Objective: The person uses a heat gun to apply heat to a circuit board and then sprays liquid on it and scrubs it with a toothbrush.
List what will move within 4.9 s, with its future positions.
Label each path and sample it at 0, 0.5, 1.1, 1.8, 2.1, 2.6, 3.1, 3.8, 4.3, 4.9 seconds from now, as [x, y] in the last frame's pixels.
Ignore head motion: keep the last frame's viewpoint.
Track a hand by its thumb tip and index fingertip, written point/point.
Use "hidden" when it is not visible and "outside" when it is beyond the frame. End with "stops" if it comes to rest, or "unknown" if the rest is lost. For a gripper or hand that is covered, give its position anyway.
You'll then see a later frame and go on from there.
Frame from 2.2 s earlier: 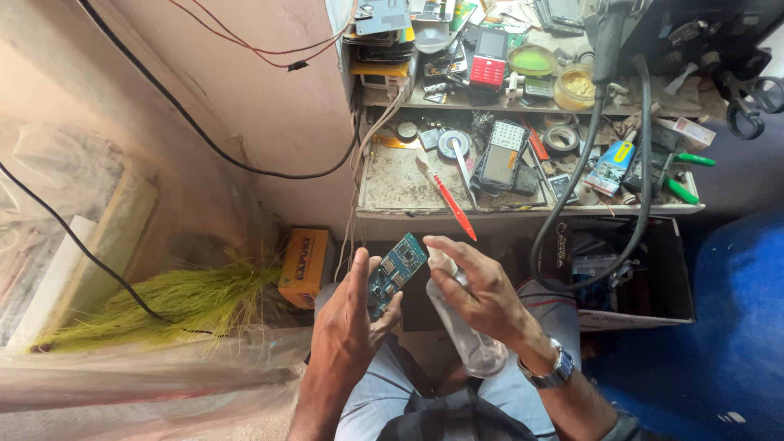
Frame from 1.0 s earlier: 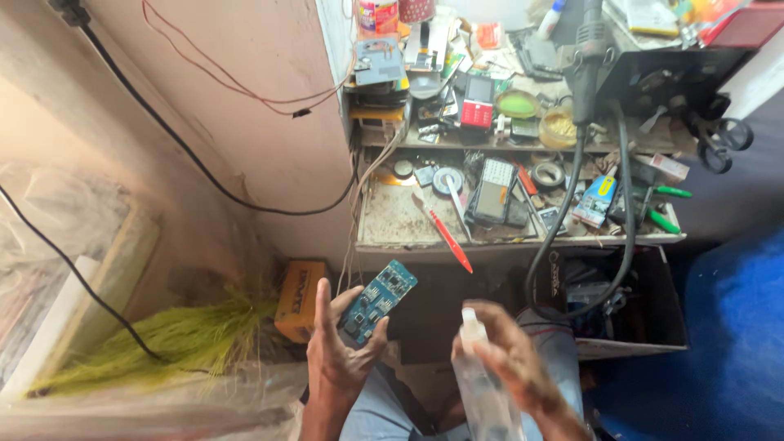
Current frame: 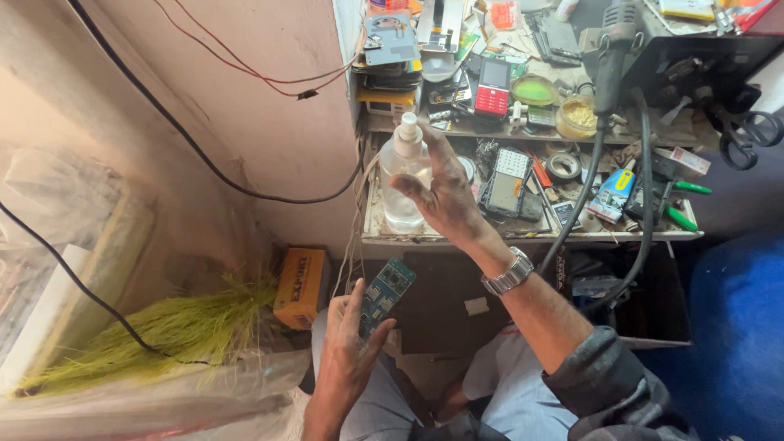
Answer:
blue-green circuit board: [383, 295] [383, 294] [399, 309] [400, 309] [399, 316] [396, 311] [405, 306] [405, 311] [416, 311] [404, 302]
red and white toothbrush: [462, 227] [451, 215] [448, 311] [452, 328] [439, 321] [467, 310] [458, 330] [458, 340] [480, 335] [459, 327]
left hand: [391, 325]/[359, 278] [391, 316]/[362, 280] [404, 329]/[380, 293] [406, 335]/[379, 296] [408, 337]/[381, 299] [404, 333]/[376, 295] [407, 327]/[384, 289] [410, 332]/[389, 294] [423, 333]/[402, 294] [411, 321]/[386, 285]
right hand: [393, 183]/[411, 117] [448, 227]/[458, 223] [460, 331]/[454, 305] [467, 354]/[461, 321] [458, 346]/[443, 315] [471, 333]/[468, 304] [470, 354]/[462, 322] [474, 366]/[463, 334] [491, 362]/[483, 329] [474, 351]/[468, 322]

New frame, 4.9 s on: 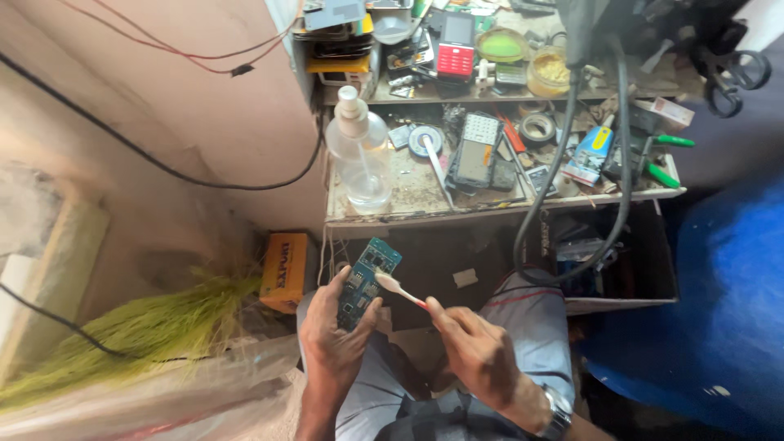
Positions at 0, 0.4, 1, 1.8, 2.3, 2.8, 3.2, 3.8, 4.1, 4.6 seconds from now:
blue-green circuit board: [366, 282] [361, 280] [349, 275] [365, 283] [348, 282] [353, 281] [352, 277] [362, 282] stops
red and white toothbrush: [421, 304] [441, 297] [436, 297] [417, 301] [415, 298] [420, 294] [411, 283] [432, 261] [453, 248] [424, 265]
left hand: [376, 301]/[345, 266] [372, 302]/[336, 265] [359, 296]/[326, 262] [374, 303]/[343, 269] [362, 300]/[325, 268] [361, 301]/[326, 265] [363, 298]/[330, 263] [366, 312]/[350, 259] [362, 314]/[346, 262] [361, 314]/[343, 263]
right hand: [442, 325]/[433, 297] [454, 318]/[447, 289] [449, 318]/[442, 289] [437, 316]/[423, 292] [434, 317]/[424, 291] [435, 315]/[423, 287] [427, 305]/[417, 278] [474, 256]/[444, 252] [486, 246]/[459, 240] [464, 262]/[434, 257]

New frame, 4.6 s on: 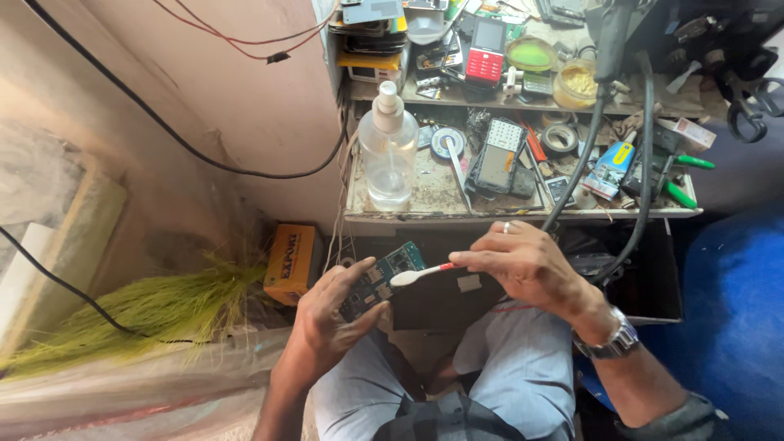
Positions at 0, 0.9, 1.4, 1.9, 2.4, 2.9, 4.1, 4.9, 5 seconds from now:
blue-green circuit board: [382, 279] [390, 267] [455, 260] [491, 274] [483, 264] [472, 256] [436, 262] [457, 278] [458, 284]
red and white toothbrush: [447, 266] [446, 281] [495, 314] [541, 302] [544, 304] [533, 293] [501, 305] [524, 279] [535, 274]
left hand: [383, 308]/[370, 256] [401, 284]/[366, 253] [463, 277]/[434, 246] [497, 292]/[474, 254] [488, 282]/[462, 246] [477, 275]/[452, 237] [441, 284]/[419, 244] [455, 305]/[445, 256] [457, 311]/[452, 258]
right hand: [487, 266]/[459, 259] [455, 314]/[455, 287] [503, 336]/[504, 309] [555, 326]/[555, 296] [555, 328]/[557, 299] [543, 320]/[539, 290] [523, 326]/[512, 297] [557, 288]/[540, 272] [565, 280]/[544, 267]

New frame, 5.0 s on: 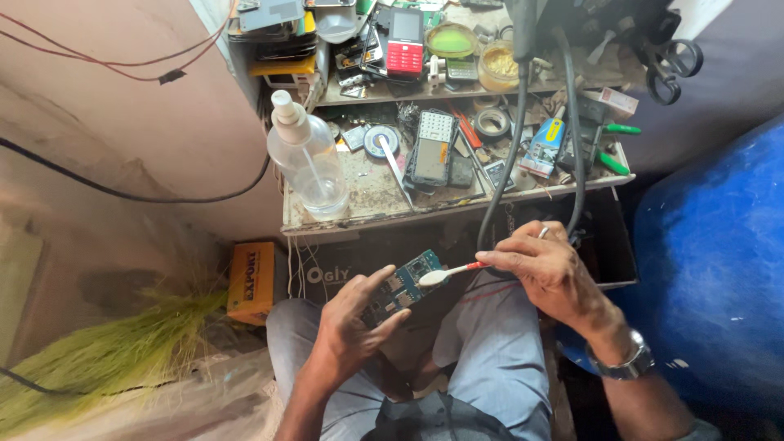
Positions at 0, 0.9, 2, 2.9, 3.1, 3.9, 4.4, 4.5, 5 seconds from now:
blue-green circuit board: [401, 288] [382, 273] [381, 271] [391, 280] [393, 290] [411, 313] stops
red and white toothbrush: [473, 266] [446, 281] [434, 300] [417, 303] [474, 284] [488, 318] [477, 330] [465, 334] [436, 322]
left hand: [405, 315]/[390, 263] [387, 298]/[362, 256] [391, 294]/[363, 258] [395, 305]/[366, 267] [400, 314]/[375, 274] [417, 335]/[397, 291] stops
right hand: [503, 266]/[480, 258] [479, 295]/[458, 277] [459, 323]/[445, 295] [453, 312]/[434, 289] [485, 306]/[482, 284] [501, 343]/[488, 322] [484, 354]/[478, 329] [474, 358]/[468, 330] [467, 337]/[455, 307]

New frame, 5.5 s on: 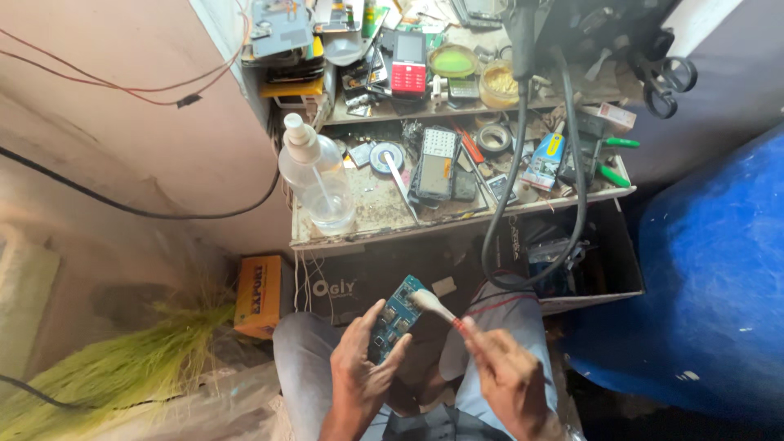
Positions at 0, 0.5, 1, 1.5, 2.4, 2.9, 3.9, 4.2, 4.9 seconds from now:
blue-green circuit board: [397, 317] [396, 313] [398, 319] [383, 312] [394, 313] [394, 314] [365, 307] [363, 306] [374, 312]
red and white toothbrush: [457, 323] [446, 327] [433, 327] [477, 296] [449, 318] [446, 333] [443, 325] [415, 311] [432, 284]
left hand: [405, 336]/[380, 299] [403, 334]/[376, 297] [406, 340]/[381, 302] [393, 333]/[362, 299] [403, 333]/[373, 298] [403, 337]/[375, 298] [376, 328]/[342, 294] [376, 327]/[343, 295] [374, 340]/[357, 288]
right hand: [468, 347]/[462, 319] [462, 351]/[453, 322] [465, 342]/[450, 308] [489, 326]/[485, 298] [467, 343]/[457, 312] [462, 349]/[455, 318] [460, 341]/[450, 312] [437, 333]/[426, 305] [465, 283]/[444, 272]

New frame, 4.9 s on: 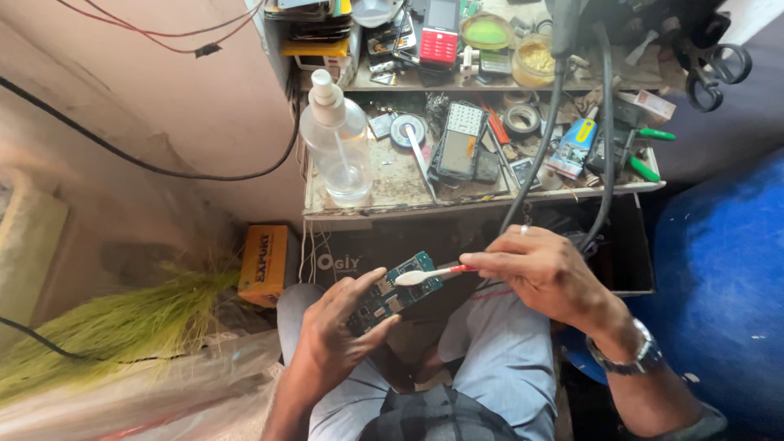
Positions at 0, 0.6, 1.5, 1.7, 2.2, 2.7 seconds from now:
blue-green circuit board: [396, 292] [384, 290] [367, 274] [371, 278] [385, 287] [384, 285]
red and white toothbrush: [457, 268] [487, 240] [447, 316] [451, 292] [471, 280] [467, 263]
left hand: [393, 320]/[381, 266] [384, 315]/[365, 265] [378, 295]/[347, 258] [378, 300]/[347, 262] [387, 315]/[371, 263] [384, 314]/[371, 259]
right hand: [492, 270]/[471, 258] [503, 246]/[490, 228] [462, 331]/[454, 304] [467, 318]/[459, 291] [500, 289]/[480, 270] [500, 261]/[476, 255]

